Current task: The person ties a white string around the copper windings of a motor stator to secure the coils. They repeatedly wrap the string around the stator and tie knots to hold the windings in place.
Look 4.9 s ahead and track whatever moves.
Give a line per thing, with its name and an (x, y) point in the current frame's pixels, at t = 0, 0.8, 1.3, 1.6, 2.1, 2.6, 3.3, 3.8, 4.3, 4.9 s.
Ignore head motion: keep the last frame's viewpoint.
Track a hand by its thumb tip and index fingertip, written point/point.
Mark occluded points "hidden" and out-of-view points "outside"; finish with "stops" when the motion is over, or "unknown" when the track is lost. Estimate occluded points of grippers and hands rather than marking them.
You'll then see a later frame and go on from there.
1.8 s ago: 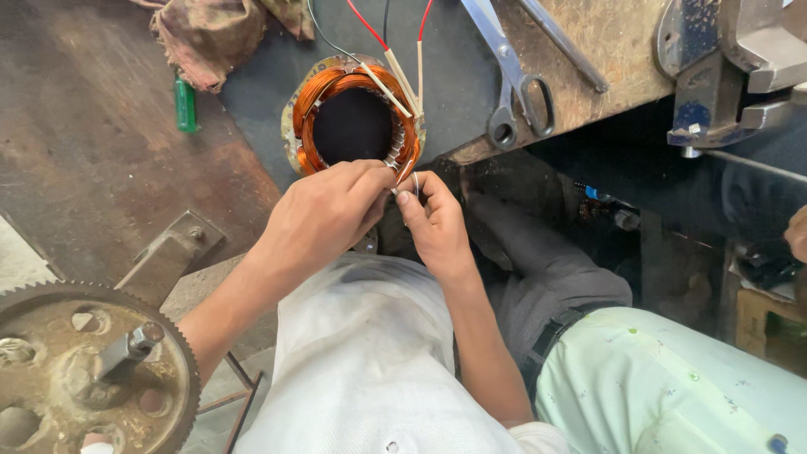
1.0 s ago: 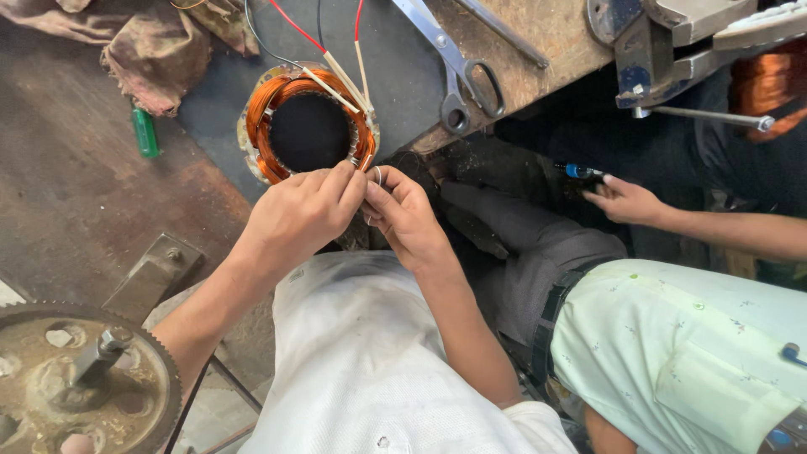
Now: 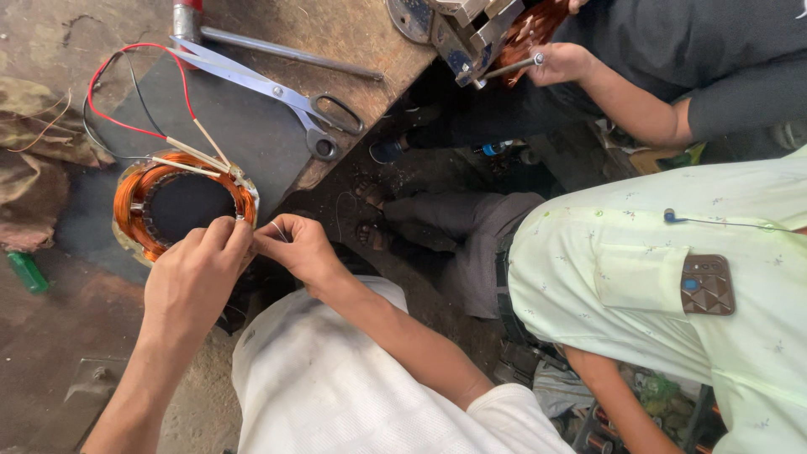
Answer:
white string: (275, 230) (243, 234) (226, 240) (223, 243) (221, 253) (217, 244) (269, 251) (319, 268) (357, 280) (312, 282)
left hand: (254, 248)/(239, 227) (221, 252)/(218, 226) (218, 258)/(210, 249) (213, 254)/(207, 248) (213, 237)/(208, 242) (213, 261)/(204, 253) (266, 234)/(245, 219) unknown
right hand: (243, 230)/(252, 232) (234, 237)/(259, 242) (233, 250)/(218, 239) (241, 248)/(211, 241) (238, 252)/(213, 248) (226, 259)/(217, 249) (249, 277)/(238, 271) unknown

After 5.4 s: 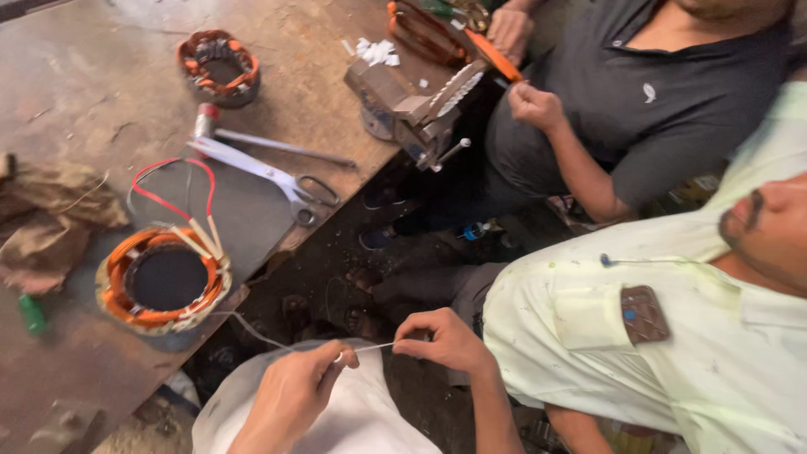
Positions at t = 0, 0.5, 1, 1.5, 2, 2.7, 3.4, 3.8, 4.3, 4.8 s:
white string: (363, 348) (362, 316) (276, 296) (330, 304) (319, 325) (309, 352) (283, 343) (247, 337) (285, 304) (322, 334)
thin copper wire needle: hidden (362, 250) (326, 347) (294, 304) (296, 314) (286, 350) (272, 337) (295, 326) (326, 311) hidden
left hand: (346, 364)/(351, 355) (349, 375)/(343, 352) (313, 372)/(302, 380) (218, 362)/(185, 355) (227, 371)/(206, 345) (202, 349)/(188, 320) (197, 331)/(173, 311) (183, 287)/(172, 286) (277, 349)/(287, 327) (401, 392)/(402, 390)
right hand: (392, 347)/(393, 345) (366, 249)/(362, 239) (335, 321)/(332, 314) (305, 300)/(307, 298) (299, 320)/(301, 314) (293, 357)/(289, 348) (255, 345)/(260, 336) (234, 339)/(236, 327) (353, 306)/(337, 288) (272, 293)/(257, 310)

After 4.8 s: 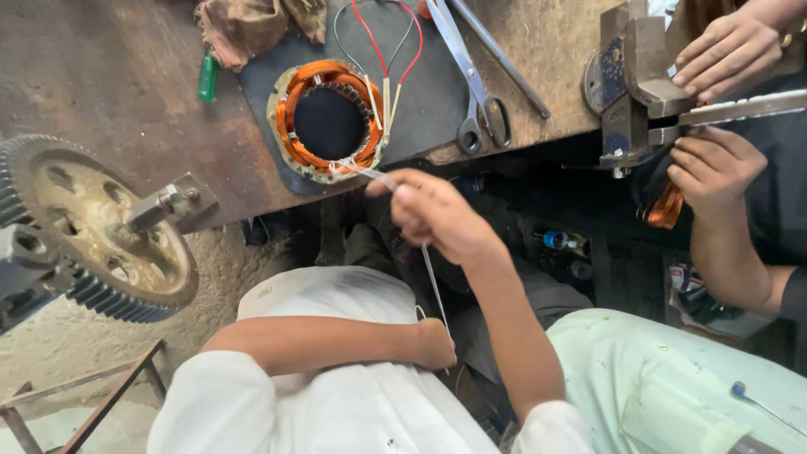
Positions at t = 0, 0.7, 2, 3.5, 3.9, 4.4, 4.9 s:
white string: (429, 265) (359, 174) (362, 184) (413, 268) (439, 251) (454, 271) (472, 303)
left hand: (457, 360)/(456, 357) (333, 180)/(334, 165) (318, 189)/(328, 176) (399, 270)/(424, 252) (408, 263)/(424, 247) (410, 299)/(449, 265) (424, 286)/(437, 272)
right hand: (422, 202)/(394, 206) (361, 191)/(373, 197) (385, 214)/(389, 232) (444, 273)/(447, 279) (438, 277)/(427, 279) (502, 269)/(476, 268) (464, 288)/(460, 271)

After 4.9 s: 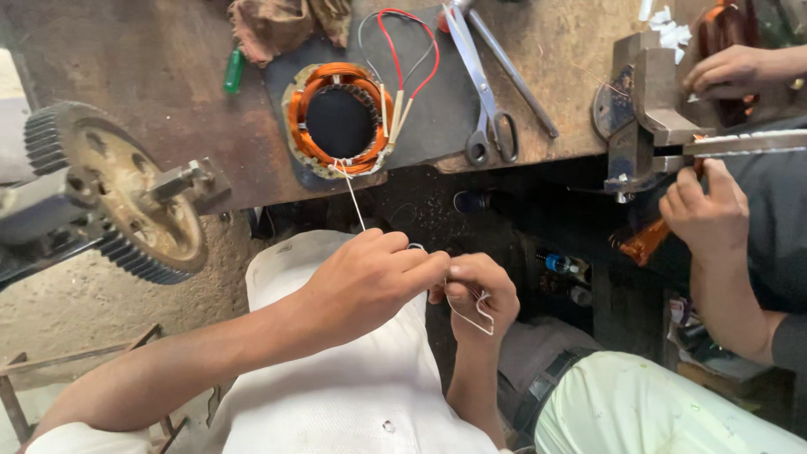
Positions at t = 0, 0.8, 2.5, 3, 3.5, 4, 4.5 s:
white string: (464, 309) (371, 245) (408, 169) (381, 223) (392, 204) (370, 173) (379, 173)
left hand: (419, 288)/(433, 275) (417, 330)/(433, 313) (386, 294)/(425, 283) (434, 317)/(425, 311) (350, 181)/(345, 152) (347, 187)/(346, 166) (353, 176)/(351, 161)
right hand: (458, 293)/(456, 277) (386, 231)/(396, 228) (563, 224)/(541, 211) (444, 231)/(426, 227) (419, 192)/(400, 206) (338, 211)/(350, 217) (395, 182)/(404, 169)

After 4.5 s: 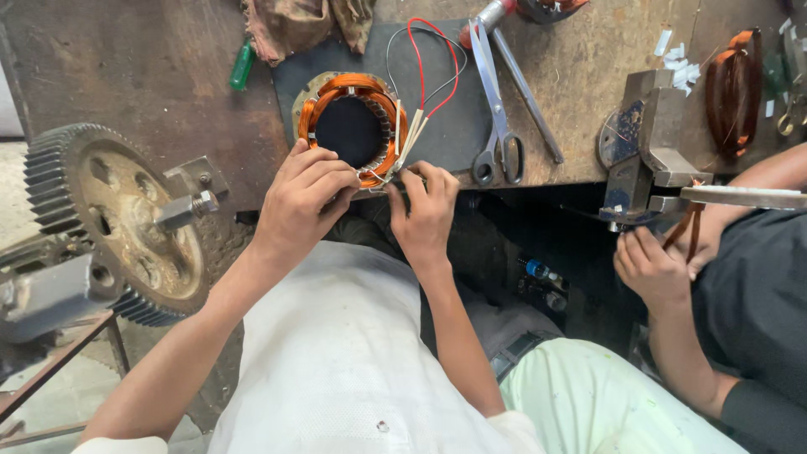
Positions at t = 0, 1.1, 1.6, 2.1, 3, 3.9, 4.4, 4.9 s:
white string: (382, 183) (393, 255) (377, 224) (368, 169) (378, 165) (412, 276) (413, 320) (453, 299)
left hand: (358, 189)/(358, 175) (352, 192)/(353, 181) (354, 194)/(353, 179) (377, 181)/(360, 174) (371, 188)/(374, 174) (426, 219)/(452, 214) (441, 210)/(456, 204) (420, 269)/(443, 251)
right hand: (398, 193)/(409, 182) (433, 311)/(428, 315) (394, 234)/(380, 232) (402, 142)/(391, 173) (404, 158)/(395, 187) (510, 413)/(529, 406) (512, 420)/(533, 410) (462, 347)/(446, 344)

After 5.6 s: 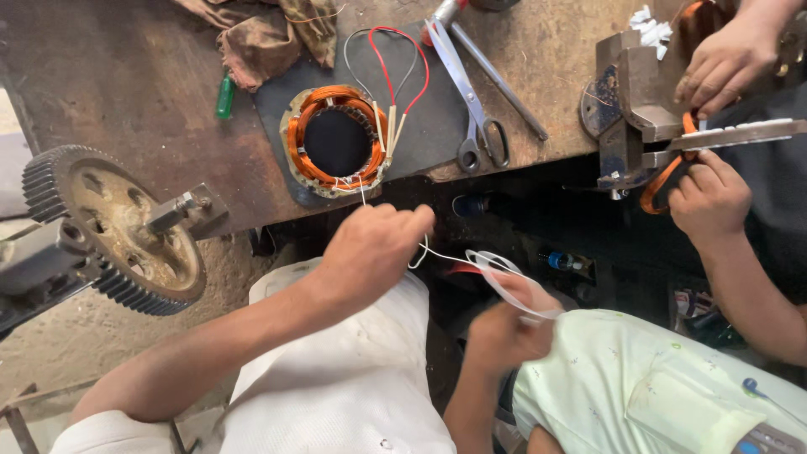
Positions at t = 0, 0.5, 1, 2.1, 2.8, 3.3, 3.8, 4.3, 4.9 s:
white string: (454, 259) (424, 220) (414, 179) (372, 198) (375, 211) (405, 234) (402, 219) (386, 193) (377, 211)
thin copper wire needle: (464, 267) hidden hidden hidden hidden (377, 193) hidden hidden hidden
left hand: (411, 234)/(415, 228) (436, 137)/(432, 127) (441, 210)/(438, 196) (429, 268)/(429, 264) (394, 280)/(400, 275) (448, 305)/(450, 299) (382, 176)/(367, 147) (367, 204)/(366, 177) (335, 197)/(347, 179)
right hand: (524, 280)/(507, 273) (409, 248)/(415, 236) (390, 221)/(398, 214) (358, 167)/(360, 145) (454, 301)/(446, 303) (383, 204)/(371, 212) (429, 162)/(413, 186) (420, 212)/(408, 233) (349, 279)/(356, 278)

